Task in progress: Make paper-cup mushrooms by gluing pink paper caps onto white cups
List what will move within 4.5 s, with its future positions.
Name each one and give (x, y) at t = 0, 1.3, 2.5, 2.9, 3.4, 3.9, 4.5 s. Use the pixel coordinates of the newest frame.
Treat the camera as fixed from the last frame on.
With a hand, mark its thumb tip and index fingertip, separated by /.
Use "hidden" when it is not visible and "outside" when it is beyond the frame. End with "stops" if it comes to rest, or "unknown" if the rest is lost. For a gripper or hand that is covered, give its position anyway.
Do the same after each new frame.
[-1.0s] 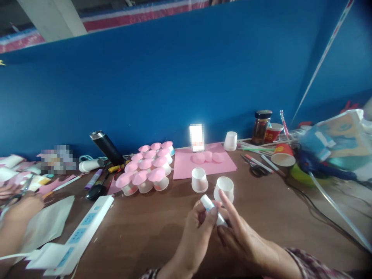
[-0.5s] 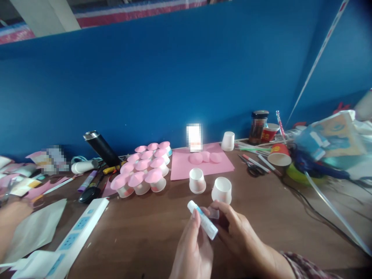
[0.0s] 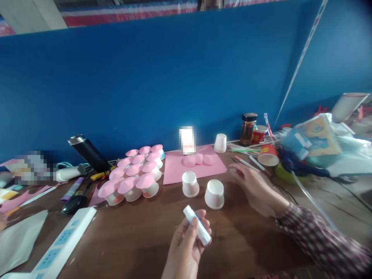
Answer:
white and blue glue tube: (197, 225) (188, 213) (200, 229) (198, 227) (196, 225) (215, 206) (230, 168)
left hand: (197, 217)/(202, 213) (185, 209)/(192, 205) (201, 222)/(211, 218) (198, 222)/(211, 220) (194, 217)/(208, 214) (197, 216)/(194, 202) (194, 190)/(185, 179)
right hand: (234, 172)/(230, 168) (205, 237)/(202, 227) (209, 241)/(203, 228) (206, 235)/(196, 226) (202, 240)/(200, 231) (221, 210)/(212, 202) (223, 174)/(223, 173)

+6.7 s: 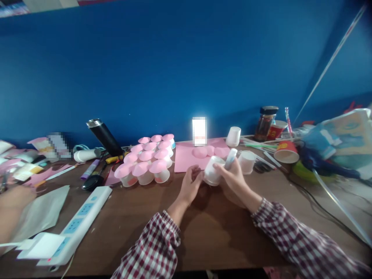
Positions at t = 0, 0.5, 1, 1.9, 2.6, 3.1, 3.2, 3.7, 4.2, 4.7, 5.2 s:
white and blue glue tube: (230, 160) (233, 161) (246, 159) (237, 166) (220, 184) (221, 177) (220, 178) (248, 146) (270, 135) (270, 143) (229, 168)
white paper cup: (213, 171) (213, 173) (199, 169) (215, 174) (193, 165) (195, 167) (197, 170) (195, 172) (195, 173) (195, 171) (208, 174)
white paper cup: hidden hidden hidden hidden (212, 192) (216, 186) (216, 187) (231, 157) (246, 147) (249, 161) (249, 161)
left hand: (206, 175)/(201, 168) (205, 177)/(202, 172) (192, 171)/(189, 165) (203, 175)/(202, 168) (187, 170)/(187, 163) (189, 169)/(190, 164) (189, 171)/(190, 165) (185, 172)/(185, 166) (185, 172)/(186, 167) (186, 172)/(186, 165) (201, 174)/(202, 170)
right hand: (214, 166)/(223, 161) (216, 165)/(225, 162) (225, 165)/(235, 157) (221, 171)/(226, 160) (212, 195)/(213, 175) (215, 187)/(216, 170) (215, 188)/(215, 172) (230, 157)/(238, 146) (246, 144)/(255, 135) (248, 151)/(258, 143) (215, 174)/(218, 165)

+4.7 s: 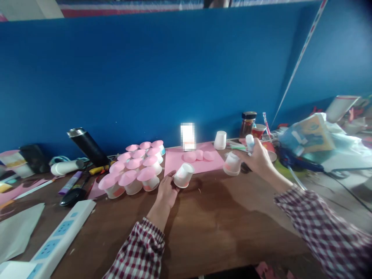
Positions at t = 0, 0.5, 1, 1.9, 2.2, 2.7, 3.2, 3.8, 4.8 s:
white and blue glue tube: (250, 144) (215, 170) (215, 173) (204, 180) (201, 182) (198, 187) stops
white paper cup: (184, 175) (195, 177) (196, 184) (195, 182) (196, 177) stops
left hand: (175, 177)/(175, 170) (189, 178)/(190, 174) (201, 187)/(196, 176) (198, 184)/(190, 173) (200, 185)/(197, 178) (200, 187)/(198, 181) (199, 186)/(197, 182) (196, 182)/(198, 184) (197, 184)/(200, 187)
right hand: (231, 153)/(240, 145) (202, 177)/(205, 168) (203, 178)/(206, 172) unknown

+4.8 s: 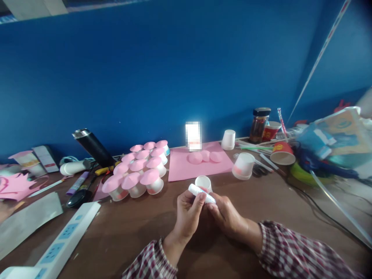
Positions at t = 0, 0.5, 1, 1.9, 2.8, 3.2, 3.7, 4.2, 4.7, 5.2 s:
white and blue glue tube: (202, 195) (199, 193) (199, 193) (224, 171) (220, 178) (221, 176) (222, 176) (223, 179) stops
left hand: (204, 192)/(207, 194) (199, 188)/(205, 193) (199, 188)/(204, 193) (209, 194)/(192, 176) (211, 195)/(200, 181) stops
right hand: (208, 204)/(198, 196) (204, 203)/(202, 200) (204, 203)/(208, 203) (226, 170)/(228, 172) (219, 178)/(218, 177) (223, 176)/(221, 174) (223, 176)/(221, 174) (223, 178)/(220, 176) (222, 179)/(219, 178) (220, 181)/(218, 179)

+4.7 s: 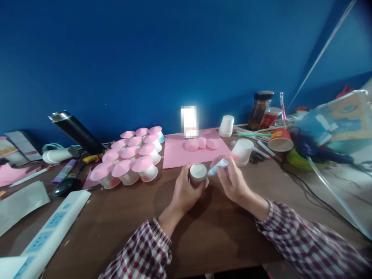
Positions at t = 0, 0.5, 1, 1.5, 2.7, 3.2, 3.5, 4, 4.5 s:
white and blue glue tube: (218, 167) (218, 167) (217, 166) (219, 166) (218, 169) (218, 173) (218, 175) (218, 169) (218, 170)
right hand: (219, 165)/(215, 165) (216, 167)/(215, 165) (216, 163)/(219, 165) (220, 159)/(222, 162) (215, 171)/(214, 167) (216, 178)/(212, 171) (217, 179)/(214, 174) (217, 174)/(216, 167) (218, 174)/(216, 168)

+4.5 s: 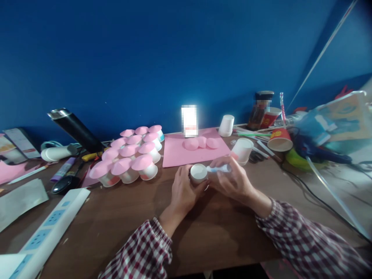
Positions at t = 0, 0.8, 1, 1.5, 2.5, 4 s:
right hand: (218, 173)/(216, 167) (218, 180)/(215, 174) (217, 180)/(215, 174) (217, 168)/(218, 166) (215, 161)/(218, 164) (215, 170)/(217, 165)

